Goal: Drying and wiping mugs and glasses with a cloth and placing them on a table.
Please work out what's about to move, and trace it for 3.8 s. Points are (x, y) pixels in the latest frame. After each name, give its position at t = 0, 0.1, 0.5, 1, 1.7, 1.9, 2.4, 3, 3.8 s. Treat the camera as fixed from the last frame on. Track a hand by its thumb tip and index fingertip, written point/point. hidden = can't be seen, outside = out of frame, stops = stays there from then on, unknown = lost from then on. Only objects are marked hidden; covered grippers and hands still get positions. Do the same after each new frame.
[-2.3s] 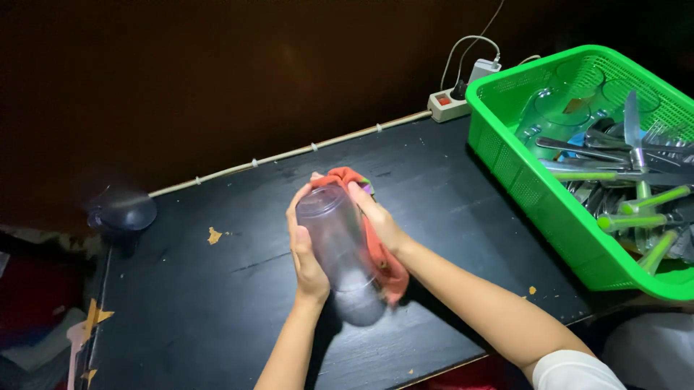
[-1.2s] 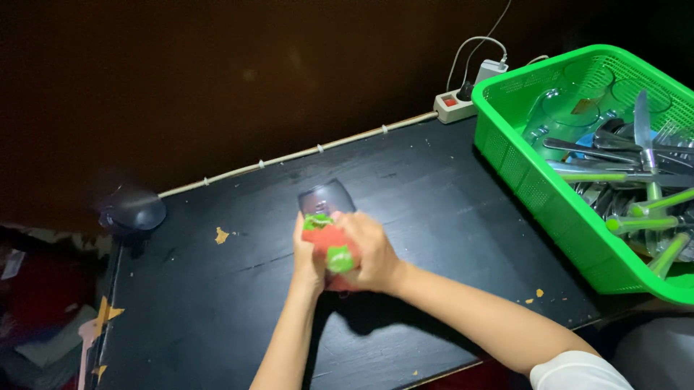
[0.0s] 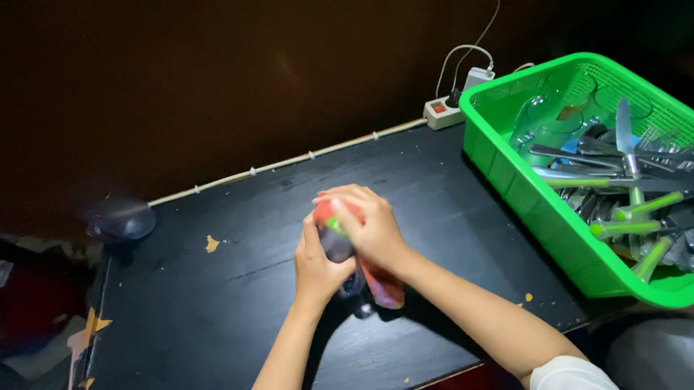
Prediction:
orange and green cloth: (352, 233) (347, 224) (372, 240) (345, 213) (307, 228) (317, 215) (328, 209) (332, 259) (355, 209)
translucent purple mug: (339, 251) (343, 251) (336, 249) (343, 240) (295, 236) (297, 232) (341, 249) (265, 237) (308, 210)
left hand: (359, 251)/(326, 209) (360, 252)/(326, 211) (359, 259)/(304, 215) (355, 239)/(318, 204) (304, 221)/(263, 205) (304, 224)/(263, 204) (362, 249)/(328, 211) (283, 232)/(217, 236) (289, 212)/(280, 194)
right hand: (337, 198)/(327, 198) (332, 204)/(322, 199) (347, 186)/(324, 202) (348, 192)/(326, 182) (329, 229)/(304, 211) (336, 220)/(313, 201) (351, 201)/(338, 185) (339, 221)/(322, 230) (345, 207)/(344, 208)

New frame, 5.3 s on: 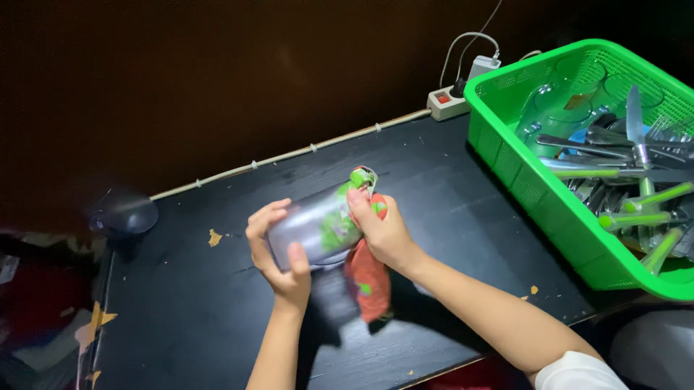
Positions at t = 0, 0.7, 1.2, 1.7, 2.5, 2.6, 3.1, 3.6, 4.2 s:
orange and green cloth: (363, 244) (425, 164) (327, 209) (327, 226) (311, 246) (322, 246) (317, 237) (322, 240) (335, 209)
translucent purple mug: (314, 229) (357, 248) (313, 225) (321, 232) (324, 240) (320, 248) (319, 224) (287, 222) (325, 231)
left hand: (298, 239)/(279, 213) (327, 226)/(355, 230) (274, 217)/(299, 212) (268, 217)/(291, 208) (279, 221)/(294, 212) (287, 234)/(296, 216) (292, 227)/(316, 211) (256, 234)/(259, 204) (323, 232)/(321, 207)
right hand: (353, 198)/(355, 219) (393, 172)/(395, 167) (340, 231)/(342, 230) (360, 179)/(341, 187) (316, 282)/(308, 251) (331, 257)/(305, 235) (317, 260)/(296, 230) (328, 235)/(326, 215) (328, 246)/(315, 219)

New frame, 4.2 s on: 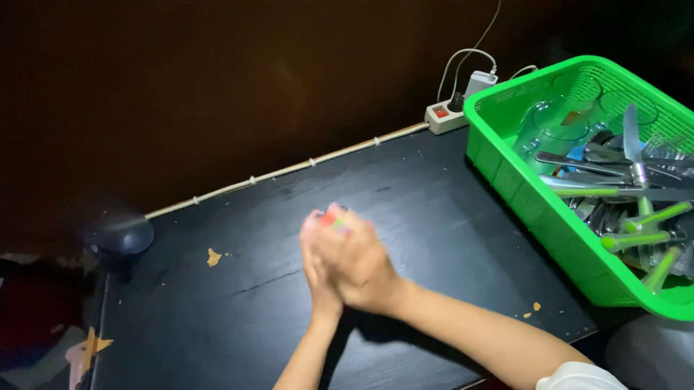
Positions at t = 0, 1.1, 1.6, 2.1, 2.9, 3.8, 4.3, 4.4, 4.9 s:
orange and green cloth: (334, 220) (356, 224) (333, 257) (334, 220) (347, 225) (333, 260) (334, 263) (349, 250) (392, 202)
translucent purple mug: (323, 241) (302, 222) (305, 236) (326, 254) (314, 257) (309, 247) (321, 248) (319, 253) (358, 232)
left hand: (321, 242)/(318, 216) (335, 237)/(280, 209) (340, 240)/(289, 205) (349, 250)/(324, 212) (318, 251)/(275, 209) (294, 232)/(278, 230) (295, 222)/(294, 212) (301, 223)/(293, 208) (373, 245)/(338, 213)
right hand: (328, 257)/(314, 230) (339, 221)/(338, 205) (345, 252)/(338, 220) (327, 239)/(321, 228) (348, 205)/(326, 205) (341, 250)/(319, 251) (316, 283)/(318, 262) (327, 261)/(330, 260) (383, 191)/(381, 197)

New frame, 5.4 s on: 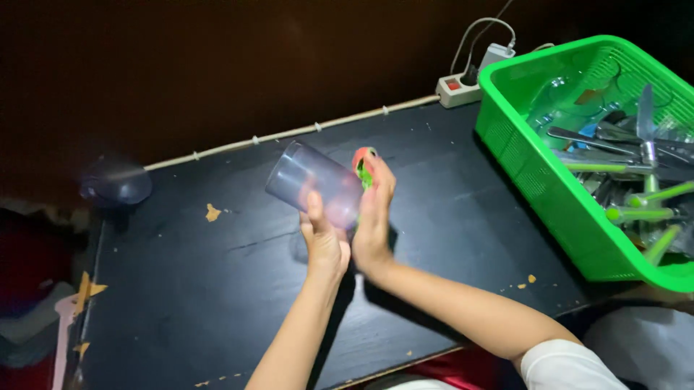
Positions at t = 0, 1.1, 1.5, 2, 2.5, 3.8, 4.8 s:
orange and green cloth: (364, 168) (381, 181) (383, 179) (408, 168) (660, 119) (388, 137) (353, 158)
translucent purple mug: (314, 184) (148, 183) (152, 166) (177, 176) stops
translucent purple mug: (569, 110) (569, 110) (569, 110) (569, 110) (569, 110) (326, 158) (328, 152)
left hand: (311, 197)/(315, 176) (192, 171)/(136, 202) (180, 148)/(143, 188) (207, 148)/(158, 194) (275, 166)/(224, 178) (289, 140)/(337, 141) (318, 153)/(304, 132)
right hand: (358, 202)/(363, 169) (386, 163)/(377, 159) (388, 162)/(379, 159) (413, 153)/(402, 145) (632, 90)/(639, 88) (360, 171)/(388, 143) (383, 142)/(327, 137)

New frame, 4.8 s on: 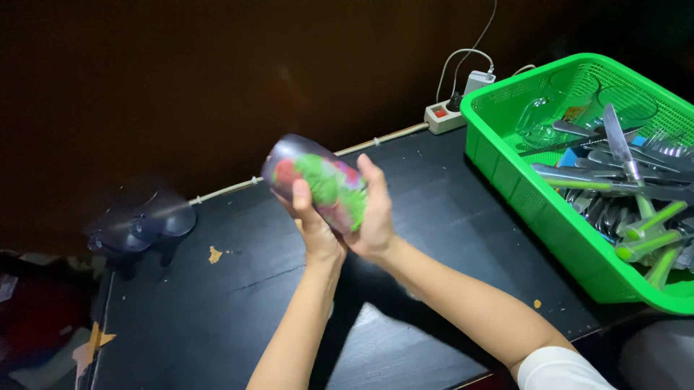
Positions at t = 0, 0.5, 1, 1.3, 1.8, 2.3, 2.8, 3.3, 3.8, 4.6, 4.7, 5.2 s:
orange and green cloth: (327, 186) (326, 195) (348, 205) (341, 167) (312, 167) (317, 165) (353, 143) (347, 169) (339, 133) (349, 151) (366, 145) (352, 167)
translucent purple mug: (312, 181) (288, 177) (326, 189) (323, 181) (299, 169) (278, 156) (299, 154) (326, 161) (329, 174) (343, 186) (328, 168) (306, 172)
left hand: (295, 184)/(285, 165) (271, 180)/(259, 168) (302, 177)/(292, 149) (308, 172)/(302, 149) (267, 163)/(272, 135) (227, 155)/(228, 103) (295, 154)/(246, 115) (343, 179)/(294, 128) (347, 191)/(300, 129) (358, 216)/(316, 146) (352, 202)/(294, 135) (330, 189)/(269, 140)
right hand: (353, 169)/(303, 169) (350, 156)/(311, 163) (346, 160)/(330, 133) (321, 195)/(323, 155) (316, 187)/(309, 147) (297, 171)/(295, 105) (332, 124)/(346, 129) (346, 157)/(344, 159) (340, 119)/(313, 109) (336, 120)/(303, 133) (350, 121)/(311, 139) (339, 129)/(334, 158)

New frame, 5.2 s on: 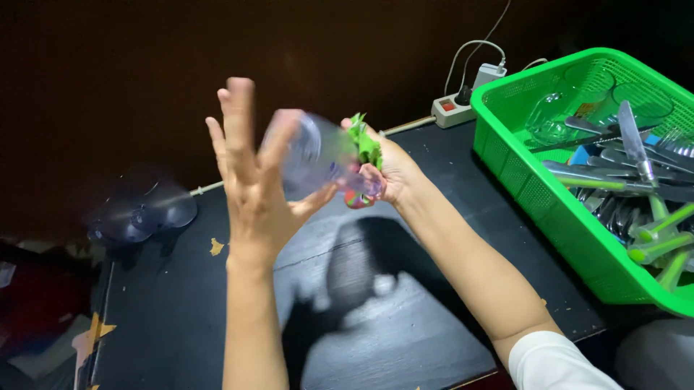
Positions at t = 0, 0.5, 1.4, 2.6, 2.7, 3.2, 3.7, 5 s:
orange and green cloth: (363, 154) (362, 136) (334, 161) (333, 161) (367, 140) (349, 139) (332, 162) (322, 152)
translucent purple mug: (314, 158) (311, 149) (301, 153) (286, 139) (310, 145) (311, 155) (302, 154) (318, 152)
left hand: (344, 177)/(284, 121) (301, 149)/(279, 122) (247, 135)/(263, 126) (276, 161)/(296, 147) (290, 163)/(296, 142) (300, 158)/(304, 124) (322, 166)/(333, 125) (297, 156)/(315, 135)
right hand: (351, 114)/(345, 144) (363, 113)/(350, 128) (321, 153)/(332, 151) (336, 161)/(341, 122) (368, 142)/(360, 117) (365, 117)/(356, 98) (325, 183)/(313, 152) (345, 136)/(297, 137)

